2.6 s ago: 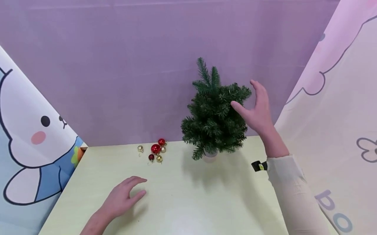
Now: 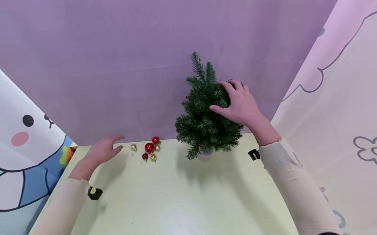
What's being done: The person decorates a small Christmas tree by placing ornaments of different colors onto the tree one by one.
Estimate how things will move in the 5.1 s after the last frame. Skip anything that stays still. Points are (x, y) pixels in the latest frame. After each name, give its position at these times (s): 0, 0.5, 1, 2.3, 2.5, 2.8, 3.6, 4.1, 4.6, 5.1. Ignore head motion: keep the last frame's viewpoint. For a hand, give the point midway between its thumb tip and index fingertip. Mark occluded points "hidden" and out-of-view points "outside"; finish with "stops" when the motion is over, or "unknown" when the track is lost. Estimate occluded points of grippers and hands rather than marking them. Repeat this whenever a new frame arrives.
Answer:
small gold ball ornament: (134, 148) (134, 148) (134, 148) (133, 148) (133, 148) (131, 148) (130, 146) (137, 145) (147, 146) (155, 143)
left hand: (122, 143) (123, 140) (128, 142) (133, 150) (132, 150) (130, 150) (130, 150) (138, 149) (147, 148) (158, 146)

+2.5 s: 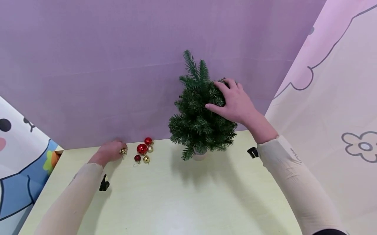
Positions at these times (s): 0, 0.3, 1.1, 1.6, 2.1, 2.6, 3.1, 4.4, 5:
small gold ball ornament: (124, 151) (122, 151) (121, 149) (129, 148) (140, 149) (149, 146) (155, 142) (172, 131) (173, 131)
left hand: (123, 153) (121, 153) (121, 153) (129, 151) (139, 151) (151, 148) (158, 143) (174, 132) (176, 131)
right hand: (209, 93) (210, 93) (210, 94) (210, 94) (210, 94) (210, 94) (210, 94) (211, 95) (189, 131)

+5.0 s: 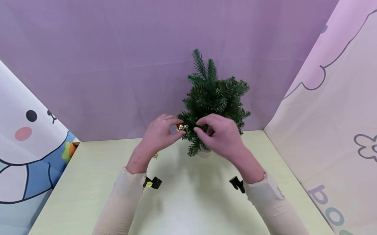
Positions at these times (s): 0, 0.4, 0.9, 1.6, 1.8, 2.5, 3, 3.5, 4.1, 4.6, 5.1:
small gold ball ornament: (180, 127) (181, 128) (183, 129) (183, 133) (182, 137) (185, 139) (187, 141) (184, 134) (187, 127) (188, 130) (187, 132)
left hand: (183, 128) (183, 129) (185, 131) (186, 135) (185, 138) (187, 139) (184, 133) (184, 124) (187, 119) (188, 121) (187, 126)
right hand: (195, 128) (188, 135) (190, 132) (191, 131) (189, 134) (185, 134) (189, 132) (189, 119) (192, 116) (192, 118) (190, 121)

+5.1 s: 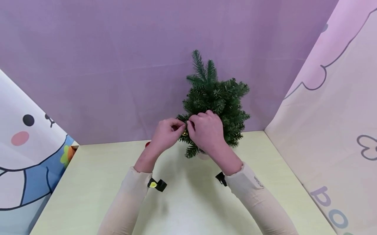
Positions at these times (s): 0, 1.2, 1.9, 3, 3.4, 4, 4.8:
left hand: (185, 127) (164, 140) (153, 159) (143, 168) (137, 163) (136, 155) (143, 158)
right hand: (188, 121) (221, 73) (226, 79) (227, 85) stops

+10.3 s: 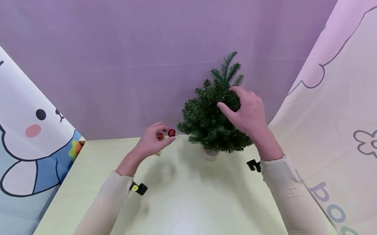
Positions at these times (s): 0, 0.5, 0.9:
small dark red ball ornament: (171, 133) (175, 128) (178, 127)
left hand: (173, 136) (176, 131) (179, 130)

